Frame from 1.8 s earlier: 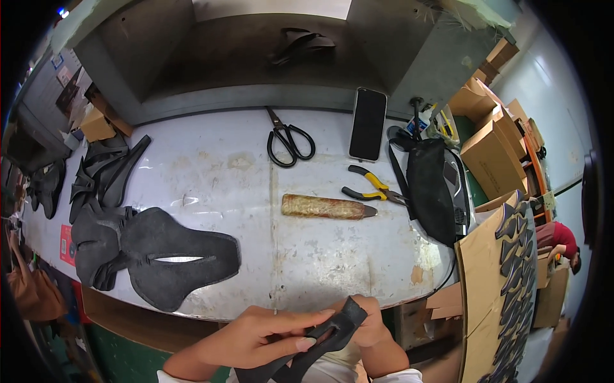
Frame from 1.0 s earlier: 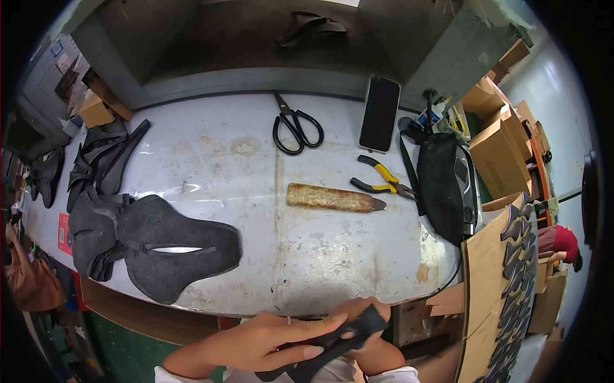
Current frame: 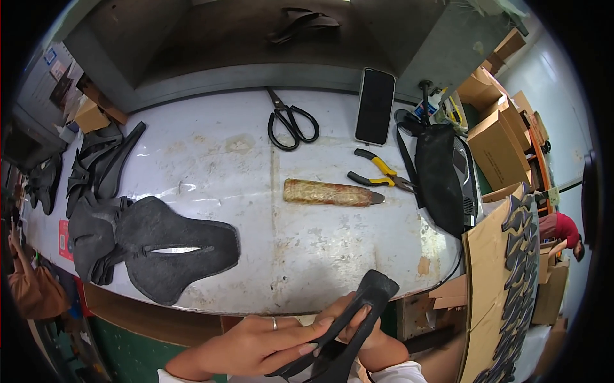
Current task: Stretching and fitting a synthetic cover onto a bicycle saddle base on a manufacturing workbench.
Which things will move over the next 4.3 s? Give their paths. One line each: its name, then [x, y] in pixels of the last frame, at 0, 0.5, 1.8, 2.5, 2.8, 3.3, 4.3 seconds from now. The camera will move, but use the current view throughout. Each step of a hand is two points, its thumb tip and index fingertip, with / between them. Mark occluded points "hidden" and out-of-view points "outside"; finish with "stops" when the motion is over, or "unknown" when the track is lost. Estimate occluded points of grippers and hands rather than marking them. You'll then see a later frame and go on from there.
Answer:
black saddle with cover: [341, 337] [344, 321] [330, 294] [320, 274] [294, 259] [269, 246] [252, 263]
left hand: [309, 349]/[327, 323] [306, 344]/[315, 306] [300, 322]/[288, 272] [299, 312]/[272, 260] [281, 294]/[243, 247] [267, 284]/[229, 242] [276, 301]/[228, 249]
right hand: [353, 309]/[320, 321] [322, 351]/[313, 334] [307, 345]/[293, 297] [301, 331]/[295, 312] [319, 324]/[319, 351] [322, 342]/[317, 342] [296, 347]/[311, 334]

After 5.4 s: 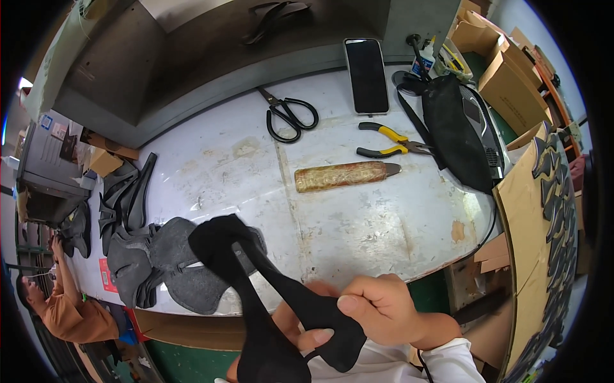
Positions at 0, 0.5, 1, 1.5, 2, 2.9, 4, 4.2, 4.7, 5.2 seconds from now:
black saddle with cover: [278, 306] [278, 307] [313, 308] [291, 319] [278, 323] [299, 335] [296, 307] [297, 309] [252, 257] [229, 280]
left hand: [325, 333]/[327, 288] [316, 346]/[320, 319] [335, 346]/[332, 317] [315, 364]/[335, 326] [237, 287]/[305, 273] [303, 314]/[309, 263] [280, 287]/[309, 276] [277, 303]/[311, 286] [301, 298]/[297, 265] [291, 310]/[267, 271]
right hand: [337, 302]/[341, 309] [330, 303]/[330, 311] [337, 305]/[356, 310] [379, 284]/[333, 305] [327, 306]/[331, 313] [326, 281]/[328, 288] [339, 316]/[329, 329] [338, 324]/[324, 334] [368, 281]/[351, 269] [335, 306]/[353, 289]

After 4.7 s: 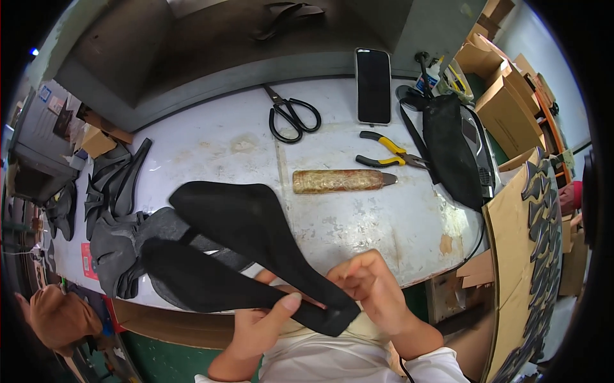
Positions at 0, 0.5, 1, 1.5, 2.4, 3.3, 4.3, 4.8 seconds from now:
black saddle with cover: [245, 254] [219, 275] [286, 327] [325, 331] [327, 333] [192, 42] stops
black saddle with cover: [288, 18] [288, 18] [288, 18] [288, 18] [288, 18] [288, 18] [308, 319] [319, 329]
left hand: [295, 298]/[292, 264] [284, 309]/[261, 269] [301, 310]/[306, 287] [306, 287]/[307, 302] [322, 286]/[328, 290] [263, 53]/[253, 43] [328, 313]/[326, 295] [319, 324]/[317, 313]
right hand: [363, 285]/[346, 272] [327, 308]/[346, 292] [370, 277]/[383, 245] [331, 292]/[338, 261] [340, 281]/[341, 300] [387, 273]/[376, 273] [326, 295]/[335, 287] [315, 289]/[322, 306]

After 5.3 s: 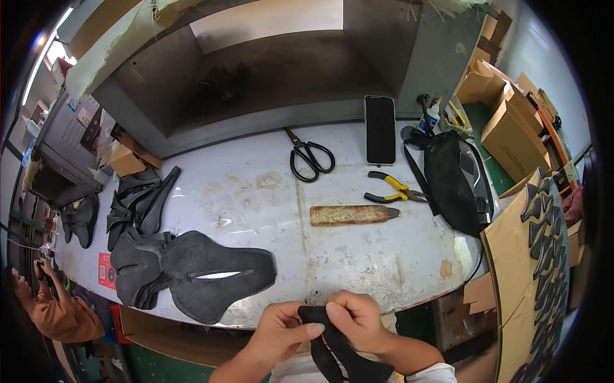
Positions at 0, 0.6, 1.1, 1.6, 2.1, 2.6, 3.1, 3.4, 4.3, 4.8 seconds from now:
black saddle with cover: [336, 349] [334, 342] [321, 342] [312, 334] [332, 349] [328, 327] [319, 346] [323, 346] [316, 315] [320, 292]
left hand: [317, 328]/[321, 316] [315, 313]/[317, 306] [305, 309]/[307, 300] [283, 302]/[285, 293] [314, 315]/[318, 309] [313, 315]/[313, 314] [324, 307]/[317, 319] [326, 307]/[323, 322] [307, 299]/[310, 301] [343, 345]/[343, 346]
right hand: [328, 309]/[331, 317] [328, 323]/[341, 341] [323, 351]/[332, 355] [335, 367]/[350, 360] [324, 334]/[322, 337] [324, 325]/[326, 315] [344, 309]/[336, 304] [346, 298]/[337, 295] [338, 317]/[321, 293] [345, 303]/[331, 281]

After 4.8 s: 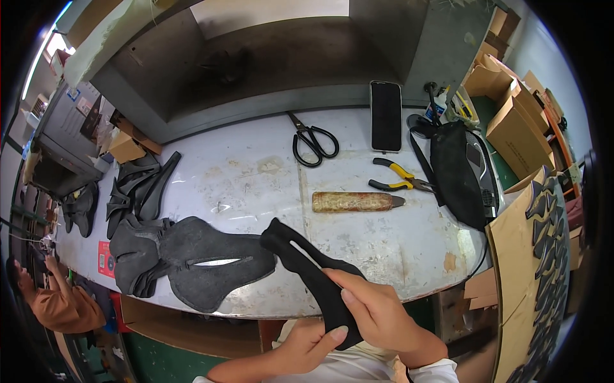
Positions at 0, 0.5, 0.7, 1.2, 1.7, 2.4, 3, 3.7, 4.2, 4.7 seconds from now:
black saddle with cover: [321, 282] [297, 304] [293, 304] [286, 327] [292, 332] [302, 324] [335, 316] [351, 303] [351, 304] [345, 311]
left hand: [344, 338]/[344, 338] [337, 325]/[332, 299] [306, 316]/[314, 290] [309, 347]/[308, 325] [324, 323]/[323, 308] [308, 303]/[312, 299] [304, 289]/[321, 281] [326, 315]/[322, 308] [328, 301]/[324, 311] [329, 309]/[324, 309]
right hand: [348, 295]/[334, 271] [344, 306]/[350, 258] [336, 313]/[344, 290] [337, 313]/[343, 328] [350, 296]/[349, 307] [340, 297]/[342, 315] [382, 289]/[371, 302] [331, 329]/[337, 291] [341, 326]/[348, 293] [344, 325]/[345, 296]

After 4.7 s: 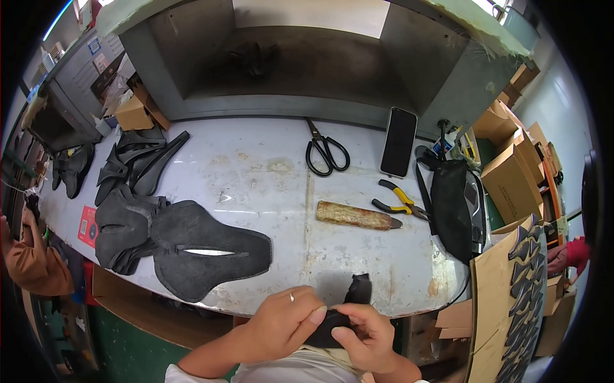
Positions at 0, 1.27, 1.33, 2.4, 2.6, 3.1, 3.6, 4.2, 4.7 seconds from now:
black saddle with cover: [338, 318] [334, 311] [334, 309] [368, 308] [354, 295] [198, 296] hidden hidden hidden
bare black saddle base: hidden hidden hidden hidden hidden hidden outside outside [482, 299]
left hand: [323, 314]/[318, 314] [317, 297]/[322, 310] [308, 280]/[327, 304] [320, 303]/[334, 326] [293, 296]/[314, 326] [287, 281]/[310, 297] [282, 284]/[282, 297] [305, 278]/[304, 291] [317, 291]/[316, 292]
right hand: [334, 331]/[338, 303] [349, 301]/[368, 258] [349, 297]/[364, 257] [447, 271]/[413, 272] [406, 316]/[375, 285] [297, 359]/[291, 338] [446, 316]/[446, 313] outside [484, 345]/[482, 349]

